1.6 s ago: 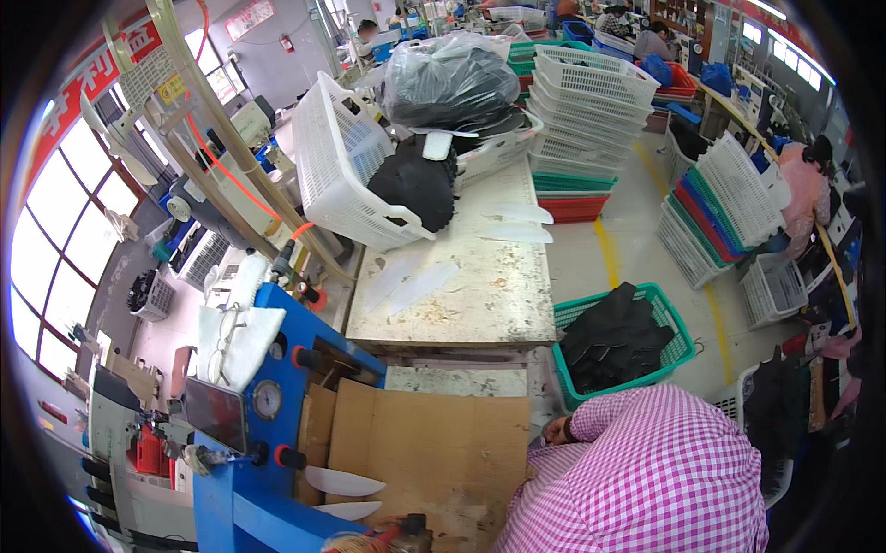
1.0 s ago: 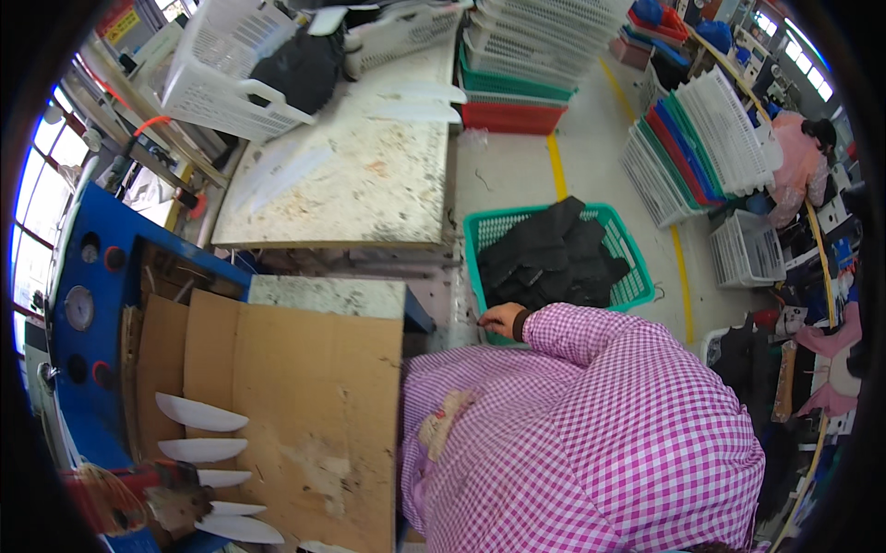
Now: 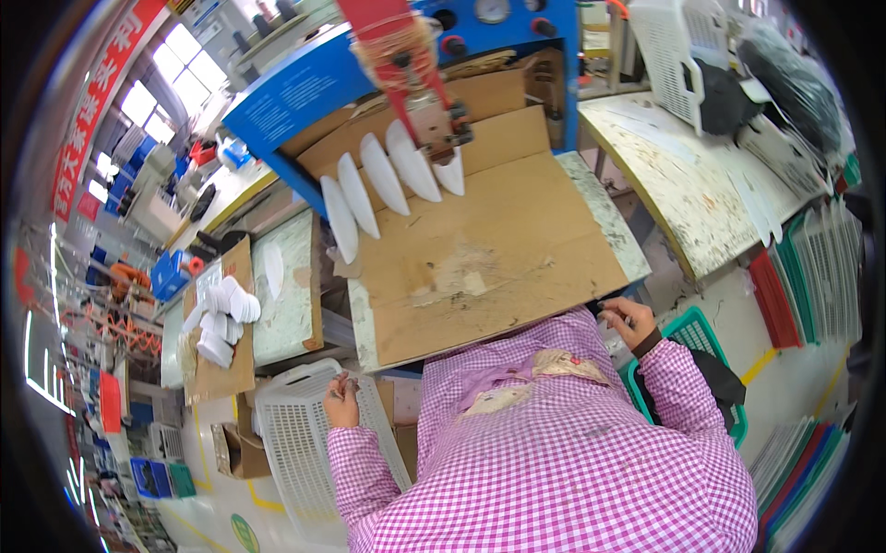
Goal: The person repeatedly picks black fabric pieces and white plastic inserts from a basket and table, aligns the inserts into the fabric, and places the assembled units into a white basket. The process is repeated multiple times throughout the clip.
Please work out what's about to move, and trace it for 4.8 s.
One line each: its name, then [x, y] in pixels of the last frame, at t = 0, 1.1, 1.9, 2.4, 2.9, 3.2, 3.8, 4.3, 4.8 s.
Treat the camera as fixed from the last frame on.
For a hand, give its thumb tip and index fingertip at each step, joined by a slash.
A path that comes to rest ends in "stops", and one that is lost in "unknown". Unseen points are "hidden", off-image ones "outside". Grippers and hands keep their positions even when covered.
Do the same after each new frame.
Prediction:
first bundle of black fabric pieces: [713, 377] [692, 395] [695, 384] [753, 371] [558, 296] [425, 342] [479, 270] [515, 280] [493, 278]
second bundle of black fabric pieces: hidden hidden hidden [703, 400] [703, 400] [703, 400] [703, 400] [703, 400] [684, 400]
left hand: [349, 382]/[346, 375] [422, 298]/[425, 288] [415, 312]/[416, 309] [459, 288]/[464, 276] [502, 218]/[511, 178] [373, 258]/[380, 223] [478, 369]/[456, 294] [499, 336]/[509, 284] [485, 352]/[503, 289]
right hand: [607, 314]/[606, 305] [677, 417]/[675, 430] [678, 401]/[688, 417] [746, 413]/[757, 436] [685, 336]/[688, 251] [529, 290]/[519, 254] [471, 347]/[453, 340] [616, 254]/[614, 244] [669, 431]/[675, 427]

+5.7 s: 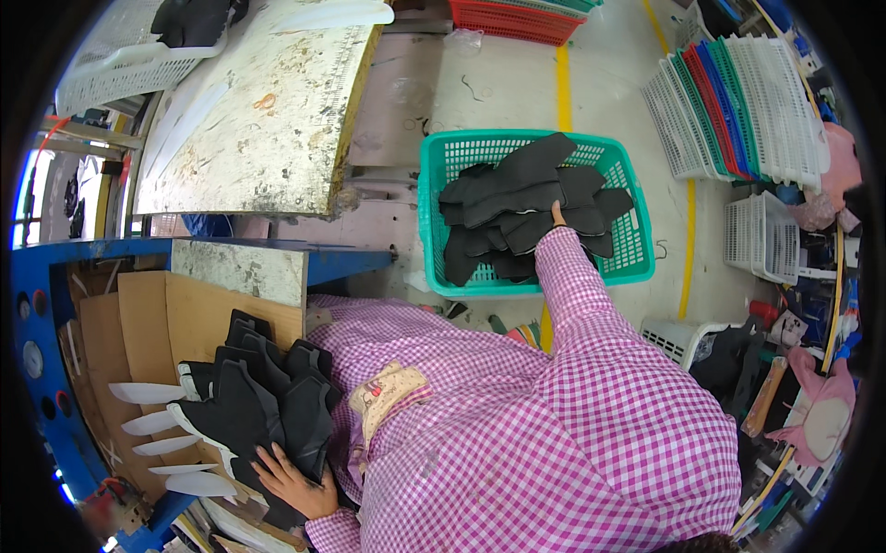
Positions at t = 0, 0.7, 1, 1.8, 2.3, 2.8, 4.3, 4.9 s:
second bundle of black fabric pieces: [533, 200] [558, 203] [579, 193] [501, 411] [359, 490] [301, 464] [244, 531] [244, 531]
black shoe upper with white trim: hidden hidden hidden hidden [370, 443] [326, 450] [254, 424] [243, 446]
left hand: [322, 460]/[271, 444] [321, 458]/[272, 442] [308, 494]/[251, 474] unknown
right hand: [539, 229]/[556, 223] [590, 228]/[603, 227] [618, 228]/[624, 223] [597, 301]/[574, 307] [235, 352]/[212, 362] [219, 301]/[225, 295] [231, 405]/[211, 379] [213, 402]/[213, 395]

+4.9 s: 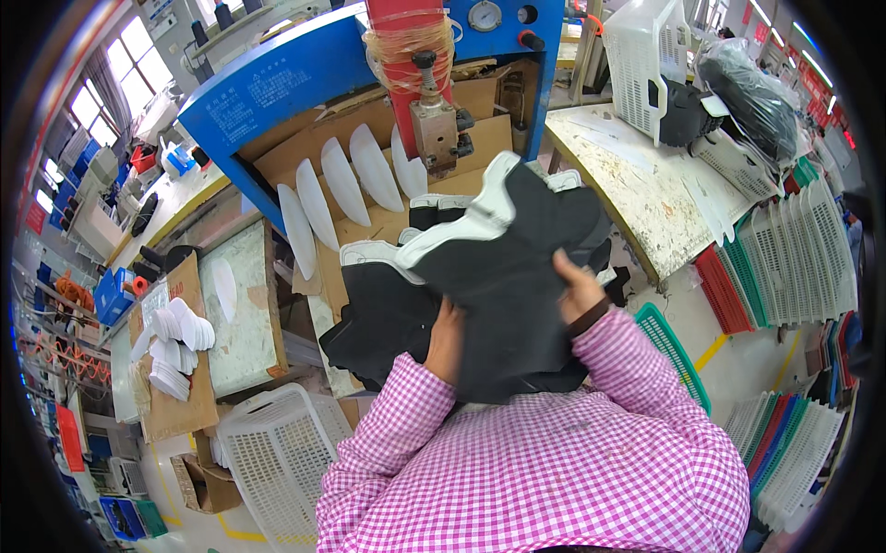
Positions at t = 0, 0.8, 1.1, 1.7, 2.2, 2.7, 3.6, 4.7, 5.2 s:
black shoe upper with white trim: [505, 283] [431, 250] [408, 221] [395, 231] [516, 205] [463, 188] [420, 213] [430, 205] [438, 290]
left hand: [497, 332]/[491, 291] [367, 294]/[365, 277] [305, 267]/[299, 255] [284, 297]/[290, 281] [405, 229]/[408, 226] [352, 223]/[346, 220] [313, 260]/[300, 251] [324, 246]/[319, 238] [314, 316]/[306, 298]
right hand: [565, 252]/[544, 247] [549, 236]/[536, 239] [500, 196]/[497, 198] [510, 196]/[505, 204] [631, 200]/[625, 197] [575, 171]/[570, 171] [540, 190]/[534, 182] [555, 174]/[550, 170] [614, 259]/[601, 241]

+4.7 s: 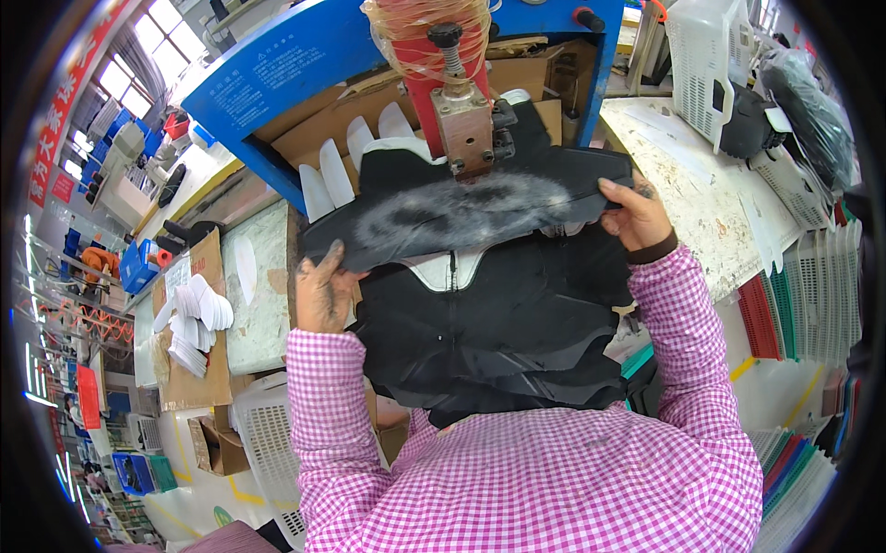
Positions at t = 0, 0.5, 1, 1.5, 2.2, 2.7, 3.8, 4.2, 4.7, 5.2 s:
black shoe upper with white trim: [460, 207] [465, 292] [430, 305] [475, 296] [518, 284] [518, 284] [460, 304] [444, 296] [436, 293] [434, 298]
white half-moon plastic insert: [761, 245] [759, 239] [757, 236] [737, 222] [479, 357] [554, 325] [570, 290] [483, 319] [466, 332] [469, 330]
left hand: [340, 243]/[337, 232] [329, 312]/[323, 291] [320, 323]/[310, 320] [318, 341]/[314, 303] [446, 400]/[448, 252] [538, 354]/[542, 281] [415, 326]/[417, 328] [434, 323]/[434, 329] [440, 324]/[442, 321] [447, 353]/[452, 317]
right hand: [608, 181]/[604, 175] [661, 288]/[650, 264] [768, 276]/[769, 268] [768, 268]/[772, 267] [592, 301]/[598, 291] [592, 309]/[589, 293] [623, 291]/[619, 283] [551, 329]/[545, 323] [524, 348]/[518, 336] [536, 361]/[535, 346]

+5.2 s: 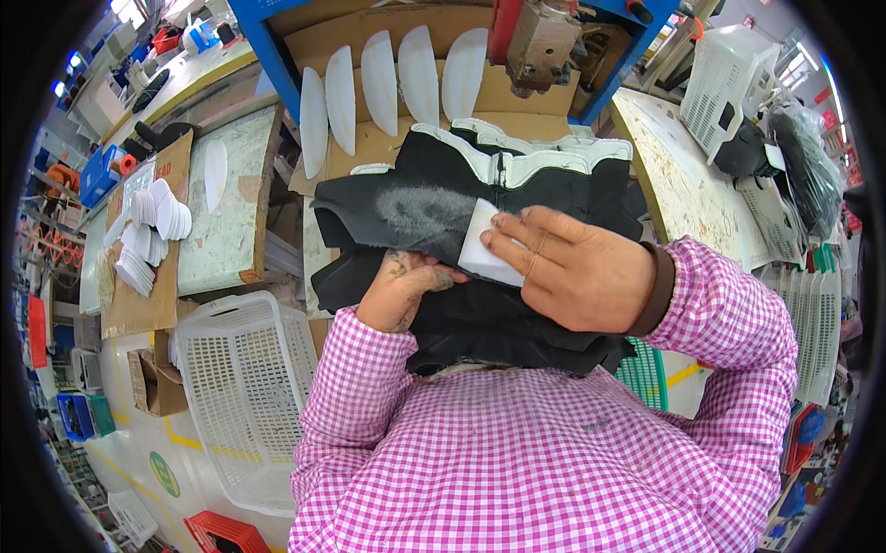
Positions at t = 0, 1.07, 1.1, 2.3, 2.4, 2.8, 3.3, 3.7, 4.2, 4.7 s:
black shoe upper with white trim: [450, 207] [447, 194] [446, 190] [474, 214] [474, 214] [480, 211] [478, 223] [467, 224] [424, 221] [536, 251]
white half-moon plastic insert: [490, 245] [488, 255] [486, 250] [460, 248] [457, 248] [457, 246] [470, 260] [459, 269] [419, 253] [524, 289]
left hand: [445, 276]/[453, 239] [454, 238]/[450, 236] [453, 237]/[449, 237] [427, 227]/[416, 218] [422, 228]/[412, 218] [420, 229]/[412, 218] [432, 254]/[425, 248] [441, 276]/[437, 246] [378, 253]/[370, 237] [472, 314]/[475, 296]
right hand: [548, 293]/[550, 277] [534, 274]/[542, 270] [541, 269]/[546, 264] [575, 304]/[561, 300] [575, 304]/[547, 306] [575, 303]/[538, 297] [555, 322]/[541, 304] [481, 298]/[466, 260] [520, 304]/[512, 280] [556, 297]/[547, 262]

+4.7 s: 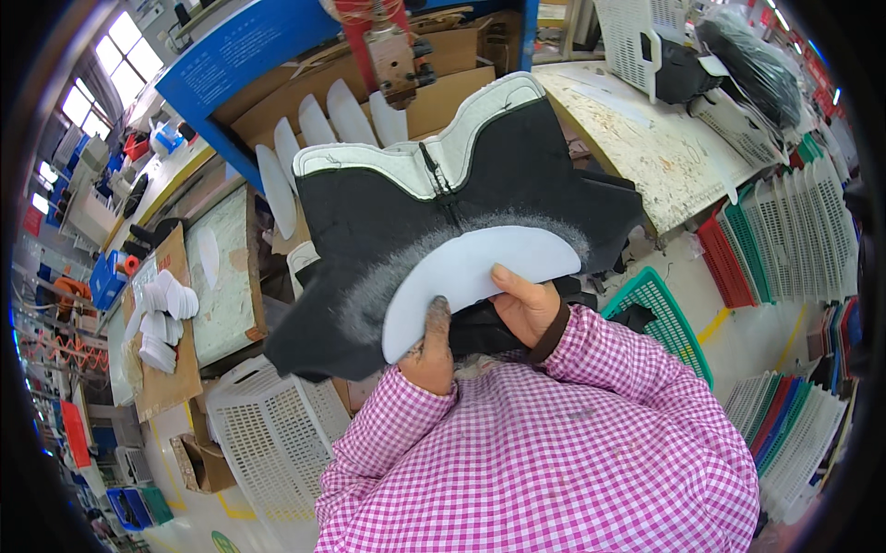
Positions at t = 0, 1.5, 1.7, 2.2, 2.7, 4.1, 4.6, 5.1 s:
black shoe upper with white trim: [457, 232] [274, 464] [259, 480] [280, 386] [271, 389] [253, 333] stops
black shoe upper with white trim: [478, 325] [478, 325] [478, 325] [478, 325] [399, 273] [389, 188] [360, 175] [488, 159]
left hand: [431, 309]/[432, 294] [241, 501]/[246, 470] [247, 500]/[247, 493] [303, 393]/[297, 400] [276, 402]/[273, 402] [311, 249]/[312, 233] [257, 246]/[264, 232] [381, 173]/[380, 175]
right hand: [499, 270]/[486, 242] [293, 408]/[244, 421] [337, 407]/[258, 399] [452, 270]/[412, 241] [420, 233]/[389, 185] [511, 154]/[506, 142] [465, 122]/[459, 119] [611, 153]/[604, 147]

